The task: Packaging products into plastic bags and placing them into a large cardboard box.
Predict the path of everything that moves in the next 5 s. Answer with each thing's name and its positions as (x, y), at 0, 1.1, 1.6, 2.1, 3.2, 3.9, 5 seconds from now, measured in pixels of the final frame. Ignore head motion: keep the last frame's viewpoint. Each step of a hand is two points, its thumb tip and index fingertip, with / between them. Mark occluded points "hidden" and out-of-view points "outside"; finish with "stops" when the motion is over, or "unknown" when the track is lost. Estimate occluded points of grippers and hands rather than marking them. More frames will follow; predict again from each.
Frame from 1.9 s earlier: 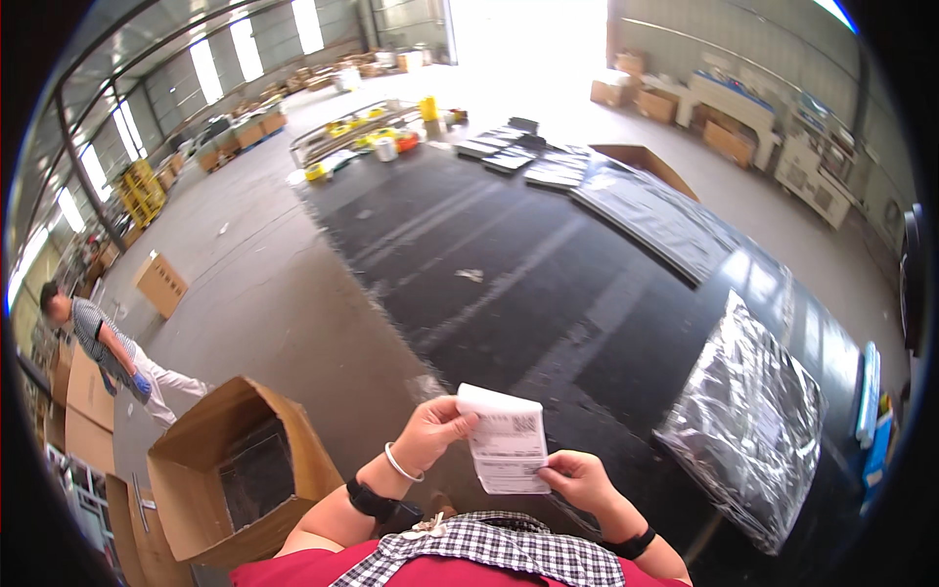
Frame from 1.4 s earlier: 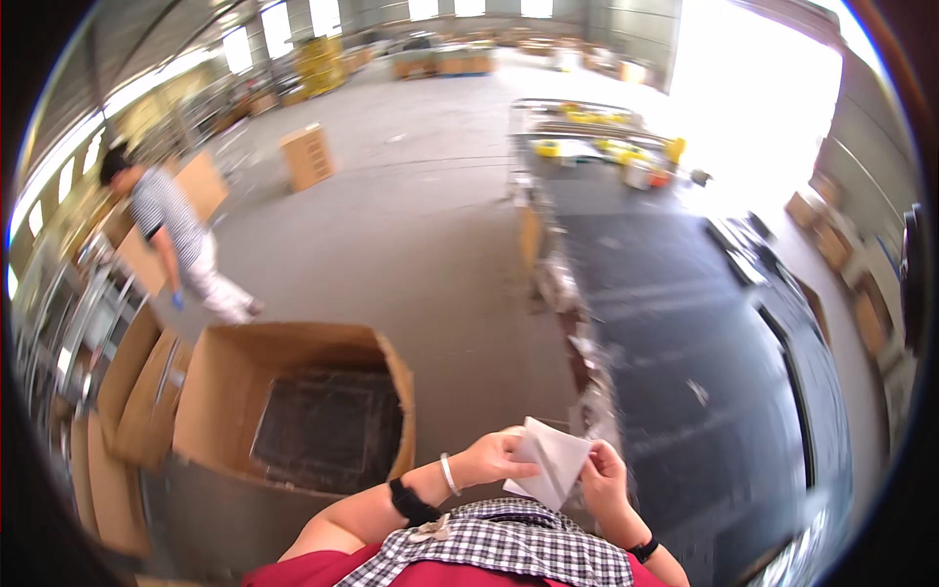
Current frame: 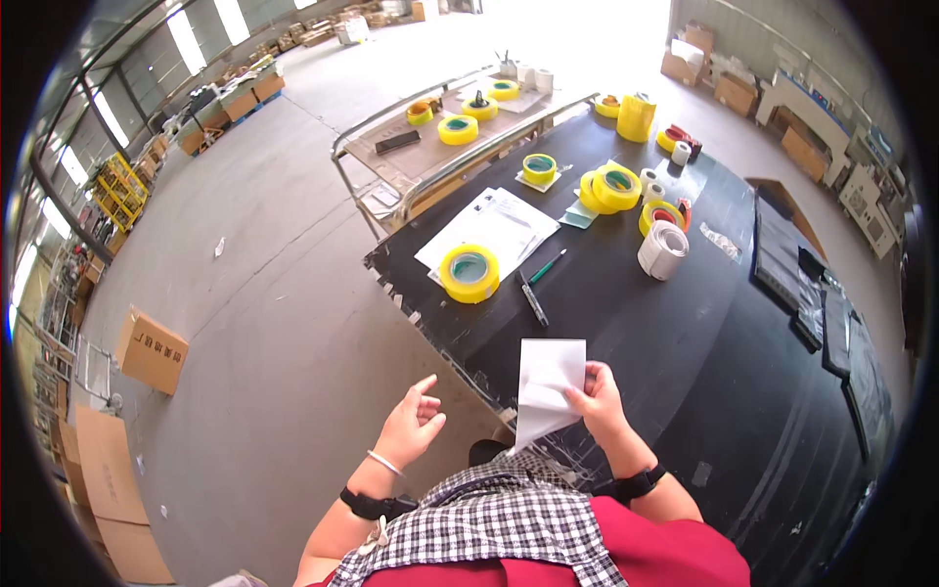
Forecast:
white paper shipping label: (550, 384) (477, 258) (474, 247) (472, 257) hidden hidden hidden
yellow packing tape roll: (469, 273) (424, 230) (460, 253) stops
left hand: (445, 418)/(434, 382) (412, 259)/(410, 239) (435, 276)/(445, 256) (451, 249)/(457, 243) (592, 561)/(597, 564) outside outside
right hand: (566, 385)/(578, 361) (494, 278)/(510, 263) (491, 274)/(502, 254) (503, 418)/(504, 415) outside (382, 580)/(390, 582) outside

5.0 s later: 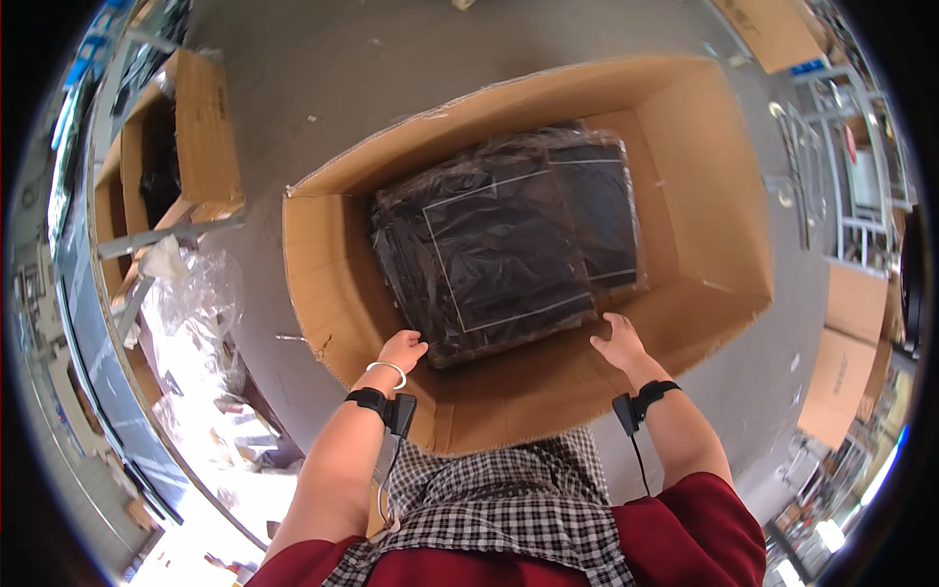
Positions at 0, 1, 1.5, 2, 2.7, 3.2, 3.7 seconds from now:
dark mat in plastic bag: (499, 252) (547, 241) (562, 272) (503, 288) (146, 440) stops
left hand: (426, 345)/(416, 334) (533, 315)/(528, 306) (458, 318)/(428, 302) (468, 349)/(514, 341) (201, 529)/(203, 531) (316, 434)/(302, 423) (473, 326)/(451, 315)
right hand: (594, 341)/(606, 315) (611, 296)/(618, 287) (614, 331)/(623, 306) (441, 552)/(446, 361) (94, 426)/(78, 395) (516, 312)/(517, 298) (613, 303)/(625, 290)

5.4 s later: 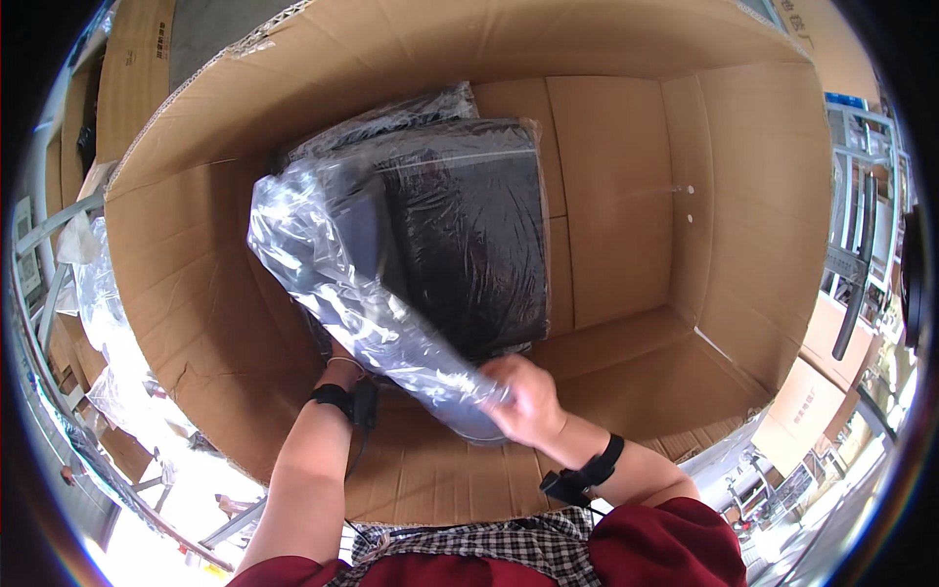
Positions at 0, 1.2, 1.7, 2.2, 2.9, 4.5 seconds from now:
dark mat in plastic bag: (384, 301) (456, 341) (212, 559) (60, 442) (91, 462) hidden
dark mat in plastic bag: (469, 235) (469, 235) (469, 235) (469, 235) (377, 283) (62, 420)
left hand: (369, 313)/(360, 308) (388, 406)/(374, 402) (260, 447)/(282, 433) (121, 546)/(120, 540) (313, 349)/(285, 317) unknown
right hand: (485, 388)/(498, 374) (564, 368)/(574, 336) unknown

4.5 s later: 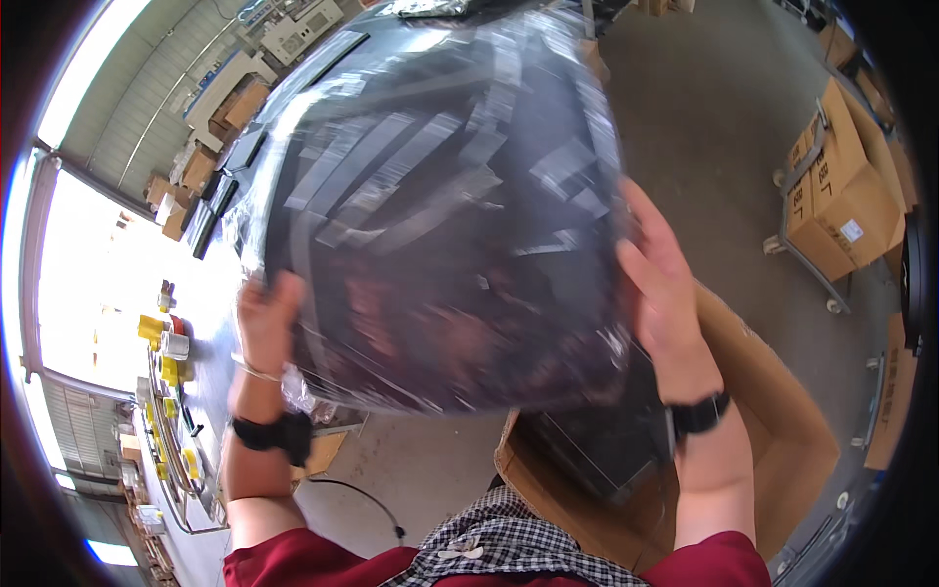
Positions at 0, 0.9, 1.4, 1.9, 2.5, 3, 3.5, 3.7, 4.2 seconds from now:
dark mat in plastic bag: (440, 227) (308, 238) (308, 238) (308, 238) (308, 238) (308, 238) (308, 238) (308, 238) hidden
pair of bagged dark mats: (594, 433) (615, 413) (624, 420) (626, 422) (634, 433) (633, 433) (683, 437) (723, 399) (330, 194)
left hand: (288, 281)/(288, 279) (580, 401)/(567, 376) (599, 415)/(591, 409) (569, 381)/(559, 380) (587, 405)/(571, 398) (586, 414)/(576, 399) (653, 468)/(652, 463) (670, 469)/(667, 458) (210, 220)/(217, 198)
right hand: (626, 255)/(623, 203) (633, 473)/(651, 476) (642, 460)/(657, 464) (659, 478)/(659, 482) (660, 500)/(665, 495) (657, 475)/(657, 468) (669, 488)/(663, 492) (660, 510)/(656, 511) (646, 461)/(644, 459)

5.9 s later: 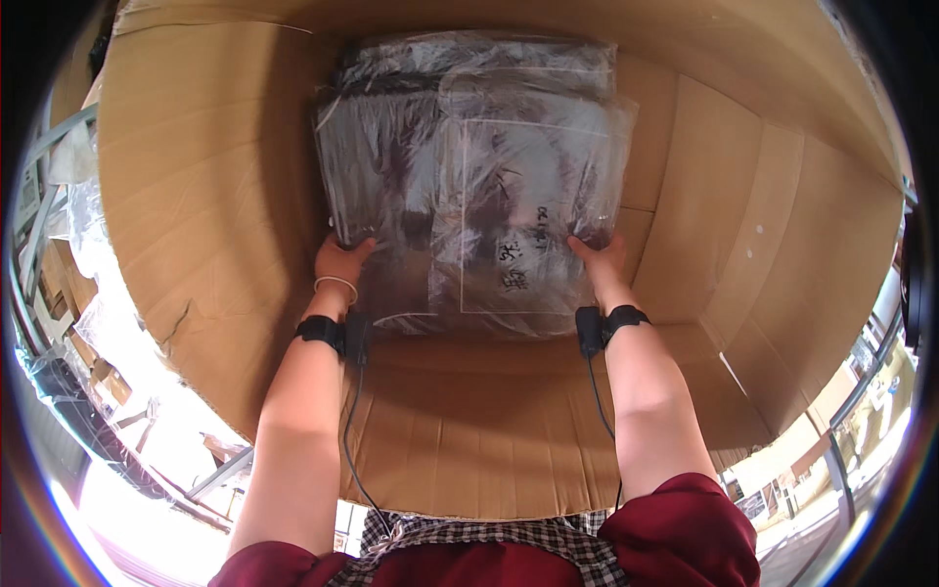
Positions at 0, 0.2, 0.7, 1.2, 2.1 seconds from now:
bagged gray printed mats: (477, 213) (467, 211) (492, 254) (738, 511) outside
left hand: (371, 241)/(339, 230) (375, 256)/(349, 238) (404, 321)/(381, 291) outside outside
right hand: (567, 239)/(601, 227) (565, 243)/(593, 227) (599, 287)/(612, 262) (774, 478)/(776, 463) (632, 584)/(650, 557)

